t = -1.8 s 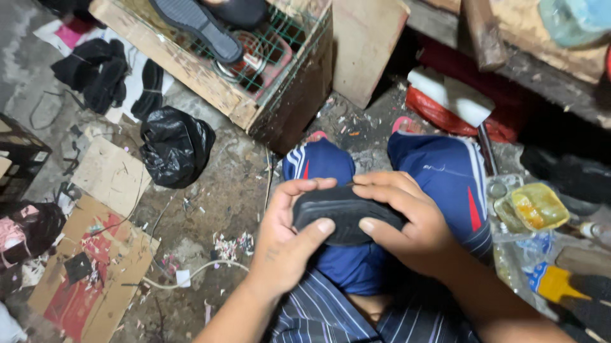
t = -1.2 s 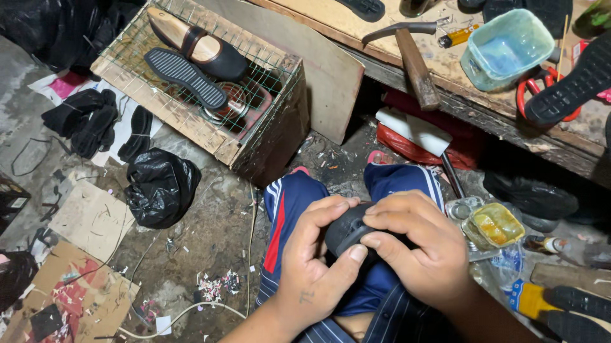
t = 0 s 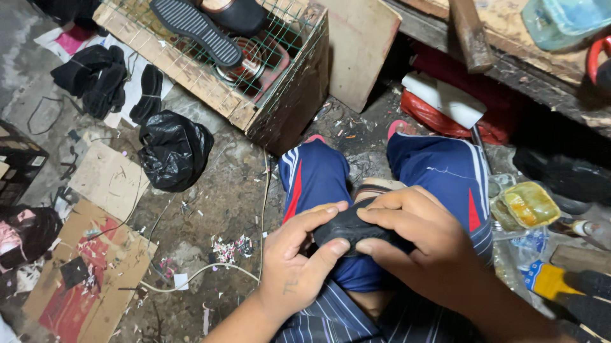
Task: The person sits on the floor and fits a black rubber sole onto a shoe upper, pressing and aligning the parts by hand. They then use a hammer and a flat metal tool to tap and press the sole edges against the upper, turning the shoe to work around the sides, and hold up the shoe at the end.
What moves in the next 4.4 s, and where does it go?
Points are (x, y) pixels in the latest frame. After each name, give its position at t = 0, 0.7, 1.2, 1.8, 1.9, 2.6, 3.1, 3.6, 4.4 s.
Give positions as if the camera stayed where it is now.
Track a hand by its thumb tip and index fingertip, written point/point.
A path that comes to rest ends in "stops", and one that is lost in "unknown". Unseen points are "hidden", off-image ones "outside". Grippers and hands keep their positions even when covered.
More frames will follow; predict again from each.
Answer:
black strap shoe on wooden last with rubber sole: (361, 224) (358, 213) (360, 212) (356, 214) (353, 215) (357, 216) (357, 215) (359, 217) (368, 216)
left hand: (344, 244)/(336, 212) (319, 226)/(320, 199) (341, 218)/(336, 205) (304, 226)/(306, 200) (306, 227)/(306, 202) (304, 230)/(311, 204) (311, 224)/(311, 204) (312, 225)/(311, 206) (362, 246)/(349, 200)
right hand: (366, 242)/(367, 216) (343, 231)/(346, 209) (353, 218)/(360, 213) (324, 227)/(326, 209) (323, 225)/(326, 213) (328, 229)/(328, 214) (323, 227)/(332, 205) (329, 228)/(334, 206) (378, 254)/(374, 194)

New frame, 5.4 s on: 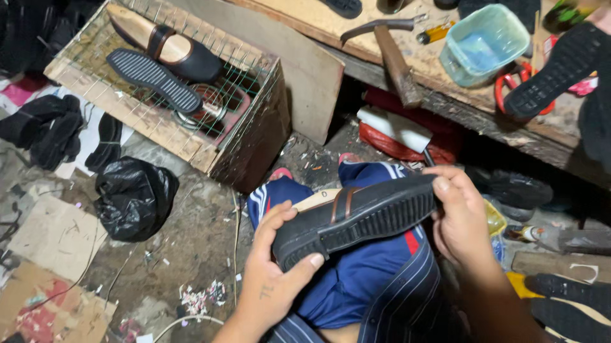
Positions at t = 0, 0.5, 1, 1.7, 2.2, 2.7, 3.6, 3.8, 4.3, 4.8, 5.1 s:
black strap shoe on wooden last with rubber sole: (355, 217) (341, 217) (336, 207) (334, 201) (340, 202) (338, 203) (339, 205) (337, 206) (342, 202) (340, 201) (337, 204)
wooden-handled cobbler's hammer: (391, 53) (391, 53) (391, 53) (401, 150) (463, 214) (386, 218) (460, 196) (444, 221) (532, 217) (348, 212) (465, 223)
left hand: (317, 260)/(291, 214) (324, 243)/(299, 205) (296, 207)/(290, 191) (293, 201)/(291, 191) (295, 206)/(291, 191) (293, 202)/(291, 189) (290, 203)/(290, 191) (288, 199)/(288, 190) (292, 197)/(291, 188) (285, 191)/(292, 185) (302, 235)/(287, 185)
right hand: (442, 178)/(430, 172) (367, 171)/(380, 182) (354, 153)/(372, 128) (410, 204)/(405, 194) (407, 258)/(410, 245) (410, 258)/(419, 244) (454, 256)/(453, 258) (459, 265)/(453, 266) (443, 270)/(443, 275) (360, 253)/(377, 250) (430, 250)/(425, 232)

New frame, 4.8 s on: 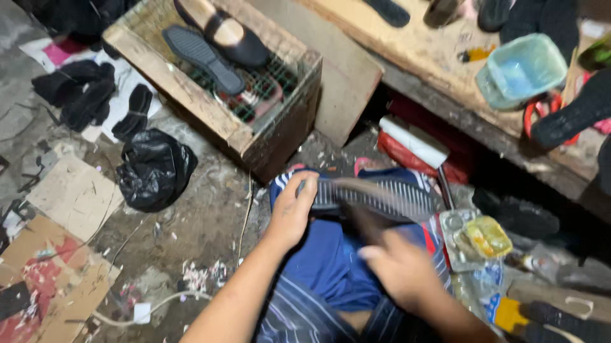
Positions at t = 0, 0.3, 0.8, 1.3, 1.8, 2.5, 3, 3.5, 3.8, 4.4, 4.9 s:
black strap shoe on wooden last with rubber sole: (363, 200) (363, 201) (314, 233) (311, 228) (317, 229) (316, 230) (325, 226) (331, 221) (317, 203) (323, 226) (318, 234)
wooden-handled cobbler's hammer: (372, 210) (486, 233) (389, 228) (375, 212) (377, 228) (372, 192) (382, 197) (387, 175) (397, 176) (428, 214) (396, 228)
left hand: (313, 182)/(318, 179) (325, 225)/(318, 176) (302, 197)/(306, 181) (310, 198)/(309, 188) (307, 193)/(309, 185) (313, 184)/(317, 181) (320, 177)/(321, 180) (330, 178)/(330, 178) (334, 209)/(317, 178) (345, 253)/(318, 204) (344, 291)/(330, 246)
right hand: (375, 250)/(390, 251) (444, 256)/(442, 239) (373, 239)/(374, 247) (345, 231)/(352, 229) (354, 233)/(361, 227) (343, 215)/(352, 208) (356, 203)/(369, 202) (364, 185)/(374, 183) (374, 193)/(382, 188) (398, 230)/(405, 225) (392, 244)/(400, 241)

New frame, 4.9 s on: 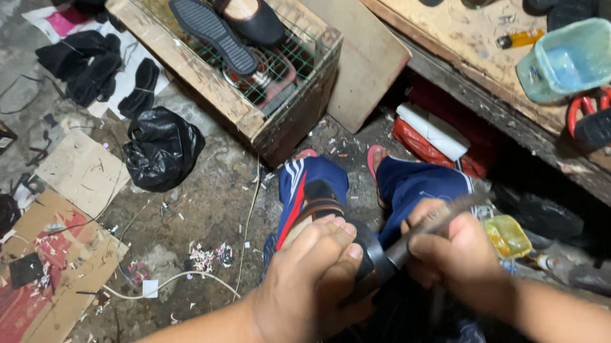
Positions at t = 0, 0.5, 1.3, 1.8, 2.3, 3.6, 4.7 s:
black strap shoe on wooden last with rubber sole: (339, 233) (314, 247) (309, 172) (316, 166) (325, 172) (368, 233) (335, 234)
wooden-handled cobbler's hammer: (425, 232) (435, 307) (414, 230) (409, 208) (404, 199) (458, 247) (408, 226)
left hand: (363, 295)/(353, 250) (297, 269)/(281, 223) (323, 207)/(292, 174) (328, 209)/(296, 169) (332, 213)/(301, 170) (337, 163)/(369, 184) (301, 161)/(333, 170)
right hand: (414, 246)/(422, 242) (383, 315)/(411, 308) (367, 236)/(390, 240) (365, 223)/(390, 223) (371, 203)/(384, 210) (427, 264)/(430, 254) (378, 245)/(388, 248)

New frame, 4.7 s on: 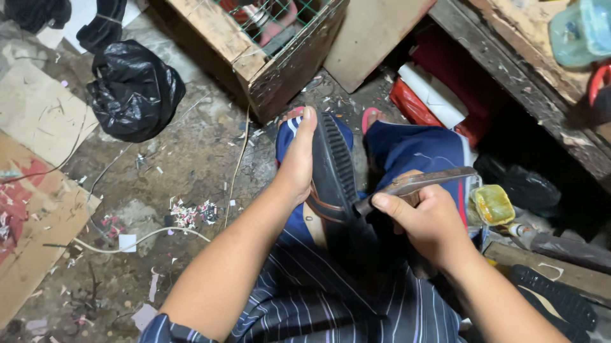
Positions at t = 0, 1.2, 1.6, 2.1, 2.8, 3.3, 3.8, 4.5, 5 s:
black strap shoe on wooden last with rubber sole: (336, 191) (336, 193) (333, 191) (341, 190) (341, 189) (345, 180) (366, 149) (367, 178) (400, 185)
wooden-handled cobbler's hammer: (415, 185) (423, 157) (411, 206) (415, 150) (419, 134) (413, 103) (449, 112) (525, 193) (496, 238)
left hand: (306, 109)/(339, 123) (321, 112)/(340, 127) (317, 107)/(329, 129) (331, 102)/(335, 128) (333, 105)/(343, 113) (335, 96)/(347, 110) (400, 176)/(359, 100) (401, 224)/(405, 156) (424, 236)/(425, 153)
right hand: (383, 202)/(391, 206) (364, 171)/(378, 168) (371, 205)/(386, 206) (365, 156)/(379, 154) (371, 141)/(383, 144) (371, 114)/(373, 120) (429, 129)/(424, 127) (435, 202)/(460, 193) (441, 238)/(467, 209)

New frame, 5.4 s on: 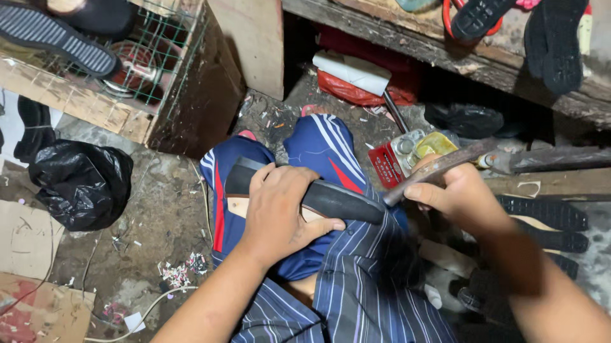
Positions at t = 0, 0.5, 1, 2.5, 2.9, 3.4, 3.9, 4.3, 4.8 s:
black strap shoe on wooden last with rubber sole: (305, 195) (300, 194) (292, 192) (211, 176) (204, 159) (193, 149) (186, 151) (211, 170) (286, 179)
wooden-handled cobbler's hammer: (439, 169) (387, 152) (404, 167) (316, 202) (306, 202) (303, 212) (306, 227) (315, 211) (421, 168)
left hand: (342, 230)/(315, 179) (341, 225)/(313, 179) (337, 226)/(314, 179) (221, 198)/(222, 172) (216, 170)/(219, 156) (210, 157)/(215, 151) (206, 158)/(210, 150) (202, 192)/(214, 153) (240, 146)/(229, 140)
right hand: (411, 191)/(410, 186) (352, 194)/(360, 187) (368, 203)/(376, 195) (272, 220)/(294, 216) (259, 219)/(284, 212) (262, 227)/(285, 222) (275, 240)/(301, 234) (286, 241)/(291, 190) (389, 185)/(391, 174)

